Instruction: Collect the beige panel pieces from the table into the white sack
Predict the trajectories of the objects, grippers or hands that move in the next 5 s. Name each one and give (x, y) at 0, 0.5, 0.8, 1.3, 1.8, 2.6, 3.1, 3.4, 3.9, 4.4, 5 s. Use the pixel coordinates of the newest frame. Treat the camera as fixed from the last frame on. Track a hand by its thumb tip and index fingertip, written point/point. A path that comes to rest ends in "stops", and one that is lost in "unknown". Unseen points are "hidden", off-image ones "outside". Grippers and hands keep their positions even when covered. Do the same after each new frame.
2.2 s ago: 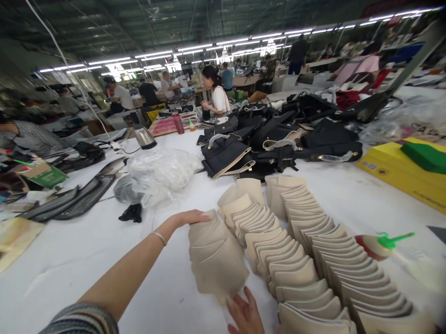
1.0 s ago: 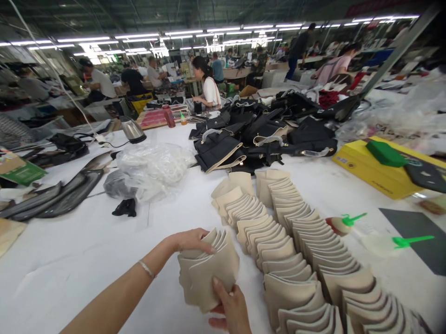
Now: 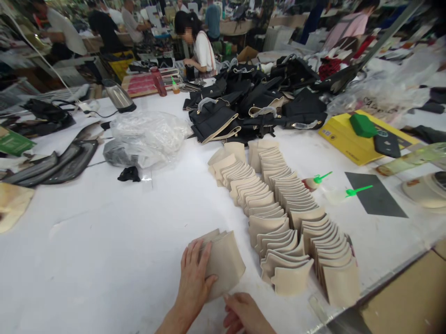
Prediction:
stack of beige panels: (220, 263) (212, 265) (211, 268) (211, 267) (210, 264) (206, 267) (204, 271) (204, 273) (202, 275) (203, 277) (213, 279)
left hand: (207, 275)/(209, 246) (205, 287)/(210, 263) (202, 299)/(209, 281) (201, 295)/(212, 271) (205, 291)/(217, 277) (209, 299)/(212, 291) (208, 305)/(213, 297) (205, 305)/(211, 296) (202, 310)/(211, 294) (201, 312)/(209, 293) (216, 309)/(220, 287)
right hand: (223, 291)/(228, 310) (235, 266)/(236, 267) (233, 268)/(235, 254) (235, 266)/(234, 248) (230, 251)/(221, 227) (221, 260)/(212, 241) (216, 276)/(214, 268) (210, 279)/(211, 268) (208, 281)/(206, 273) (208, 281)/(200, 271) (259, 307)/(249, 285)

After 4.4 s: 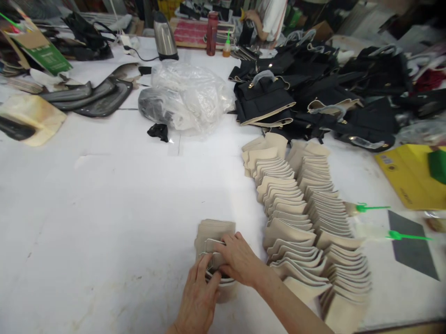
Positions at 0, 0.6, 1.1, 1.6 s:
stack of beige panels: (216, 258) (226, 263) hidden hidden
left hand: (208, 287)/(220, 275) (222, 290)/(231, 274) unknown
right hand: (221, 263)/(215, 251) (270, 309)/(266, 285) outside outside

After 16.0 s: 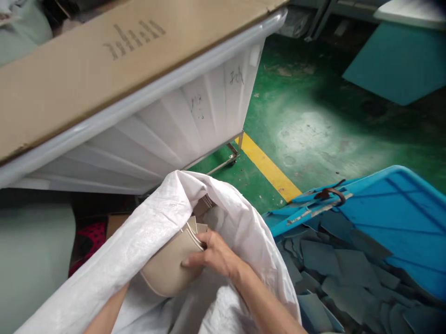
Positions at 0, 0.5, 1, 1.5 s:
stack of beige panels: (172, 261) outside outside outside
right hand: (182, 263)/(183, 257) (177, 323)/(177, 299) outside/(227, 318) outside

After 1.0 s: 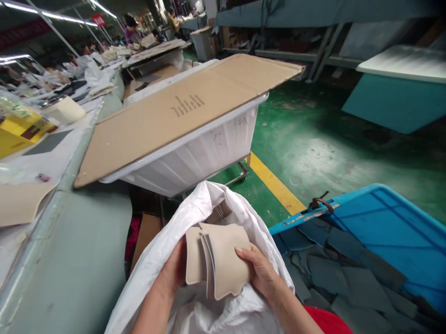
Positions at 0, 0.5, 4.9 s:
stack of beige panels: (219, 259) (207, 278) (212, 260)
left hand: (192, 223)/(211, 231) (186, 281)/(198, 260) (189, 242)/(203, 245)
right hand: (238, 252)/(232, 243) (230, 273)/(224, 258) (216, 249)/(216, 247)

